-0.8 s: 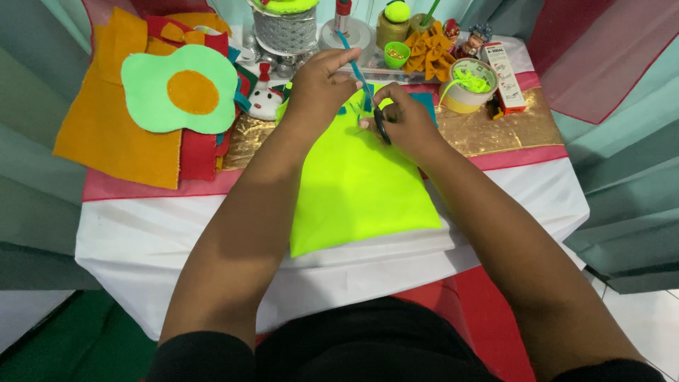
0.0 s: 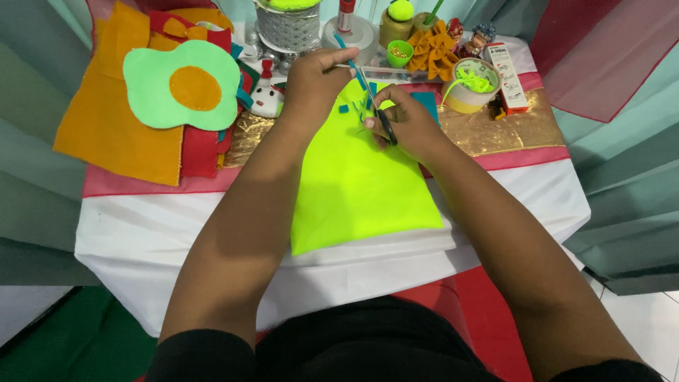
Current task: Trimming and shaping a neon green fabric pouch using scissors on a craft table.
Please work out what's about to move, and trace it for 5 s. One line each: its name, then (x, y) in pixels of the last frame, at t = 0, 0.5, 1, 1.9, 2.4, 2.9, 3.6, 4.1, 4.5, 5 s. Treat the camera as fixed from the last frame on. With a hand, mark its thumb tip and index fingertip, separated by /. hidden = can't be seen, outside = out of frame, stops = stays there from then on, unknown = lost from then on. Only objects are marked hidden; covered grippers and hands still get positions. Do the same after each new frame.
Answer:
black-handled scissors: (382, 118) (381, 120) (379, 119) (380, 118) (381, 120) (383, 119) (411, 97) (424, 90) (422, 116) (436, 114)
long thin teal felt strip: (354, 64) (357, 67) (356, 67) (355, 66) (354, 68) (359, 73) (355, 67) (347, 66) (352, 63) (344, 52)
left hand: (352, 69)/(357, 49) (356, 71)/(360, 49) (357, 72)/(360, 49) (352, 72)/(360, 51) (354, 74)/(358, 50) (359, 80)/(363, 54) (352, 71)/(356, 45) (349, 71)/(348, 36) (359, 87)/(350, 35) (340, 64)/(347, 40)
right hand: (364, 119)/(376, 111) (367, 121)/(376, 110) (364, 122)/(375, 111) (361, 123)/(373, 111) (358, 124)/(374, 112) (359, 122)/(376, 111) (388, 100)/(406, 85) (420, 108)/(429, 75) (429, 101)/(428, 109) (450, 75)/(438, 73)

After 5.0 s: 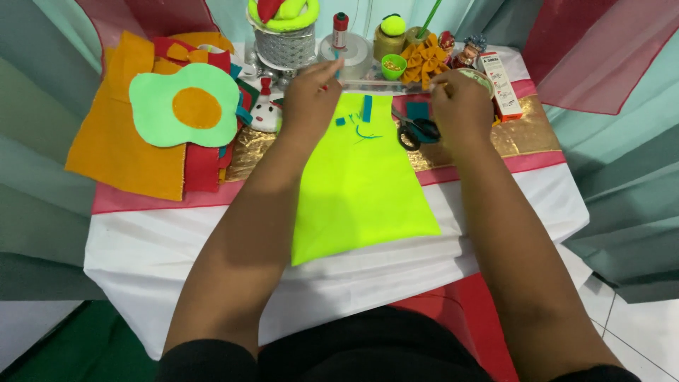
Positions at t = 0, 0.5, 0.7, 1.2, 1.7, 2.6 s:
teal felt rectangle with trimmings: (367, 108) (367, 108) (361, 118) (359, 119) (394, 90) (470, 88)
left hand: (335, 80)/(341, 57) (328, 99)/(345, 94) (328, 111)/(346, 110) (335, 116)/(348, 118) (326, 117)/(348, 121) (323, 117)/(346, 113)
right hand: (441, 86)/(431, 84) (350, 145)/(346, 109) (358, 130)/(349, 107) (353, 129)/(353, 120) (400, 81)/(396, 81) (367, 112)/(363, 104)

